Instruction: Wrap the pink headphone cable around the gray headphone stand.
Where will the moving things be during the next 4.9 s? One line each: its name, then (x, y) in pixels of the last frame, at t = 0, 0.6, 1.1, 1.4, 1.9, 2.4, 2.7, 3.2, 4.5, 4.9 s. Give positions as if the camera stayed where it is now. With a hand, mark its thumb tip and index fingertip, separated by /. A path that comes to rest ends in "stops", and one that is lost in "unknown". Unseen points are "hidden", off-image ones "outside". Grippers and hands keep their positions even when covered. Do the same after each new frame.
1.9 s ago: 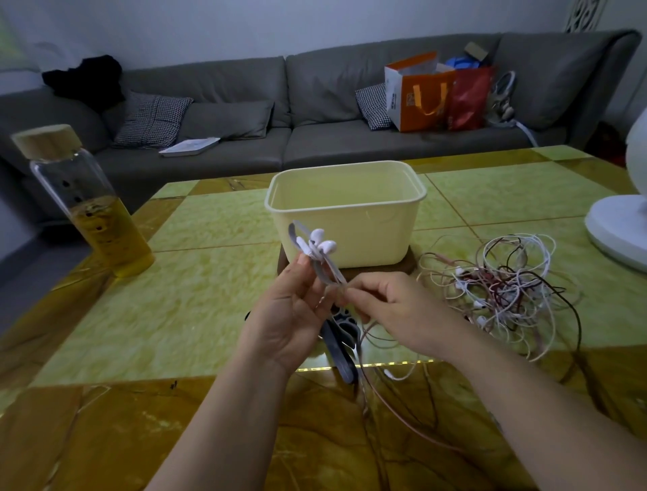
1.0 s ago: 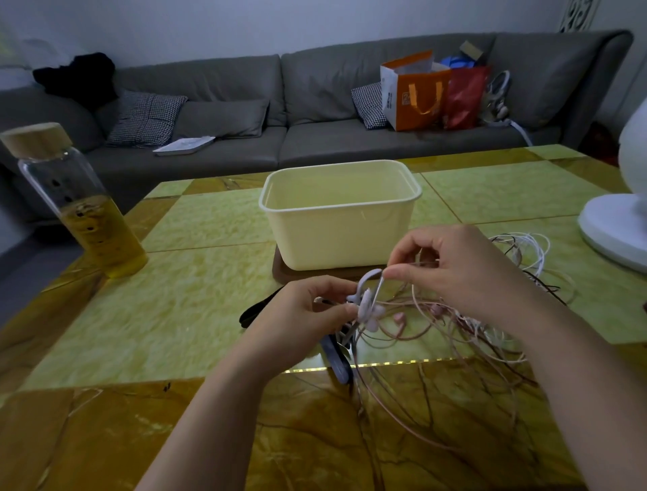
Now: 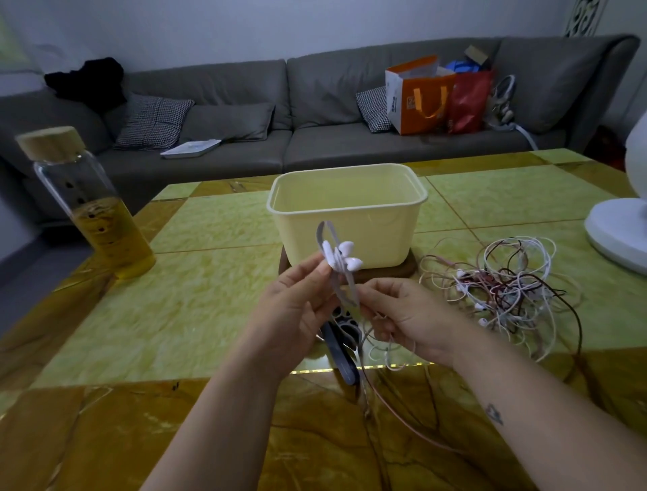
white earphones on a gray cable winder: (339, 262) (347, 273) (375, 308) (380, 307) (318, 243) (312, 244) (348, 255) (337, 265) (324, 256) (355, 276)
left hand: (331, 269)/(349, 251) (343, 281)/(344, 266) (366, 309)/(377, 295) (371, 306)/(384, 292) (313, 250)/(334, 232) (306, 249)/(315, 229) (342, 257)/(354, 244) (334, 269)/(331, 258) (323, 260)/(334, 243) (352, 280)/(354, 271)
right hand: (353, 290)/(352, 306) (374, 283)/(371, 288) (388, 270)/(390, 268) (391, 271)/(391, 267) (368, 282)/(361, 301) (394, 258)/(387, 255) (347, 304)/(335, 285) (356, 281)/(353, 299) (346, 293)/(325, 297) (361, 279)/(364, 299)

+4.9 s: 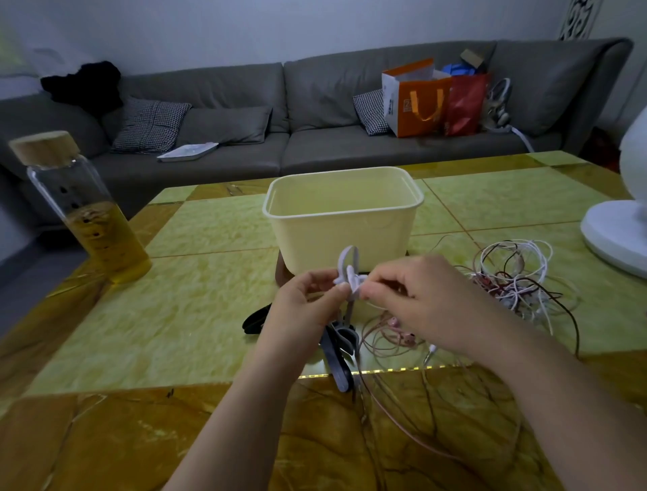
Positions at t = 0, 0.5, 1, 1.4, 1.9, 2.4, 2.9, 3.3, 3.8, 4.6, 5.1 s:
white earphones on a gray cable winder: (351, 280) (382, 303) (371, 284) (324, 267) (320, 270) (380, 301) (370, 297) (361, 284) (363, 305) (359, 291) (358, 293)
left hand: (348, 285)/(349, 276) (377, 306)/(381, 294) (362, 286)/(374, 269) (322, 269)/(336, 253) (319, 270)/(329, 257) (376, 296)/(378, 283) (361, 299)/(383, 287) (359, 280)/(373, 269) (366, 298)/(348, 259) (358, 287)/(364, 274) (354, 284)/(362, 271)
right hand: (356, 284)/(360, 304) (388, 251)/(396, 261) (354, 282)/(348, 295) (335, 306)/(323, 309) (349, 294)/(339, 297) (380, 265)/(395, 270) (426, 282)/(406, 280) (388, 273)/(373, 275) (368, 284)/(362, 283) (368, 279)/(356, 275) (367, 287)/(353, 278)

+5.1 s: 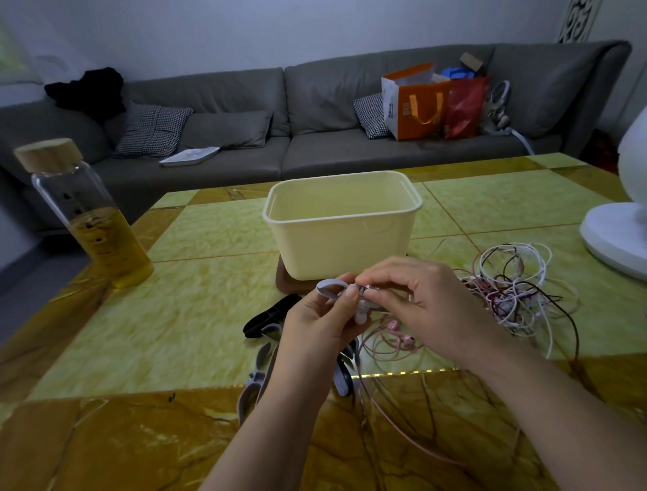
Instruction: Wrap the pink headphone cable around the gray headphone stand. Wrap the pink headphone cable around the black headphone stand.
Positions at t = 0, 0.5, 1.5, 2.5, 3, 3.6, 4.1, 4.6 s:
white earphones on a gray cable winder: (357, 298) (364, 306) (371, 294) (361, 284) (359, 196) (338, 212) stops
tangled bunch of pink, white and dark red earphones: (499, 298) (499, 298) (499, 298) (499, 298) (499, 298) (499, 298) (524, 326) (572, 384)
left hand: (353, 288)/(361, 275) (359, 295)/(368, 289) (366, 291)/(373, 284) (361, 280)/(363, 271) (322, 254)/(321, 237) (344, 297)/(347, 282) (417, 334)/(418, 316) (420, 277)/(411, 243)
right hand: (365, 292)/(351, 282) (371, 294)/(367, 292) (381, 281)/(368, 273) (369, 294)/(365, 267) (358, 206)/(365, 175) (417, 312)/(407, 303) (531, 272)/(528, 254) (437, 290)/(426, 269)

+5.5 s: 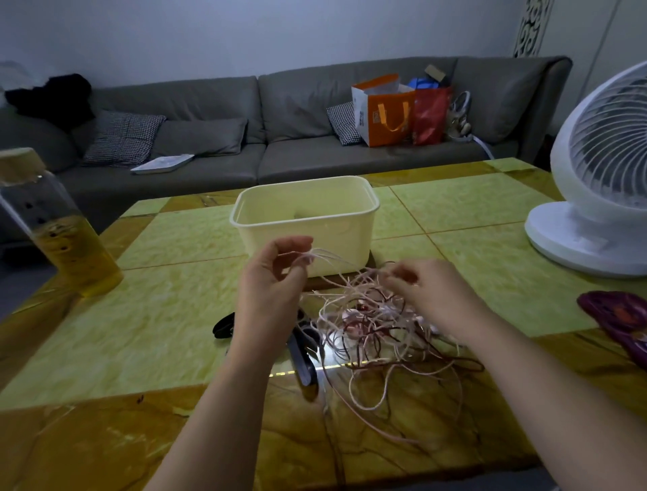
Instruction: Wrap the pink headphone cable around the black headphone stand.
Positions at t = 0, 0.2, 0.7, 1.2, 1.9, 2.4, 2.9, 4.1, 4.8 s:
tangled bunch of pink, white and dark red earphones: (374, 319) (373, 308) (392, 314) (395, 306) (412, 271) (410, 265) (370, 254) (395, 286) (392, 291)
left hand: (304, 258)/(311, 241) (256, 256)/(266, 238) (309, 315)/(341, 282) (354, 256)/(362, 260) (309, 139)/(318, 138) (251, 97)/(287, 163) (298, 212)/(282, 230) (326, 259)/(343, 242) (366, 272)/(363, 263)
right hand: (378, 278)/(378, 278) (417, 238)/(415, 241) (405, 269)/(401, 268) (391, 261)/(388, 243) (510, 138)/(477, 175) (505, 100)/(457, 164) (409, 189)/(428, 205) (395, 188)/(392, 204) (394, 199)/(388, 233)

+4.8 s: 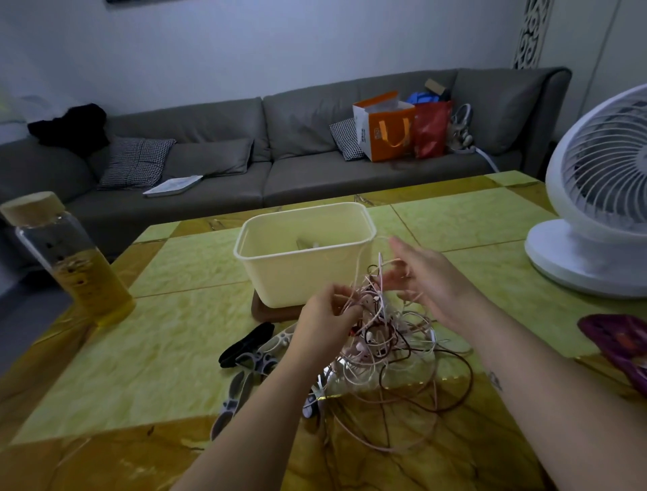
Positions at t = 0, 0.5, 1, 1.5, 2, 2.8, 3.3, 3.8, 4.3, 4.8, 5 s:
tangled bunch of pink, white and dark red earphones: (382, 332) (384, 336) (377, 328) (363, 315) (376, 291) (387, 349) (384, 361) (383, 364) (362, 314) (336, 294) (339, 296)
left hand: (363, 303)/(359, 295) (370, 299)/(374, 301) (372, 284)/(364, 290) (320, 271)/(323, 274) (326, 265)/(335, 269) (190, 220)/(218, 251) (260, 305)/(251, 300) (331, 378)/(326, 363) (300, 279)/(319, 300) (259, 272)/(270, 269) (250, 266)/(256, 266)
right hand: (385, 237)/(382, 266) (369, 312)/(371, 309) (365, 285)/(378, 286) (389, 230)/(378, 255) (408, 143)/(382, 163) (442, 245)/(433, 270) (401, 257)/(408, 290) (397, 283)/(402, 321) (449, 208)/(423, 236) (478, 174)/(446, 201) (413, 219)/(420, 243)

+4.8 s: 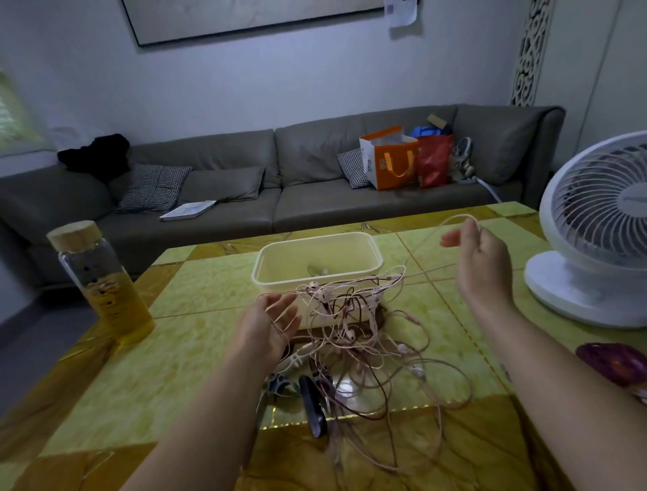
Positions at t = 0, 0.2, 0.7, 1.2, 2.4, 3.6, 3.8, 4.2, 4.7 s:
tangled bunch of pink, white and dark red earphones: (347, 319) (350, 321) (341, 326) (373, 357) (352, 353) (353, 361) stops
left hand: (276, 297)/(286, 295) (269, 292)/(274, 292) (262, 301)/(266, 299) (337, 290)/(340, 297) (305, 254)/(329, 262) (307, 265)/(332, 274) (301, 263)/(327, 270) (300, 263)/(323, 268) (297, 269)/(321, 275)
right hand: (472, 216)/(445, 237) (416, 253)/(423, 273) (402, 279)/(402, 279) (405, 262)/(421, 288) (343, 293)/(340, 283) (336, 311)/(348, 287) (340, 295)/(351, 293) (334, 300)/(346, 291) (341, 295)/(350, 283)

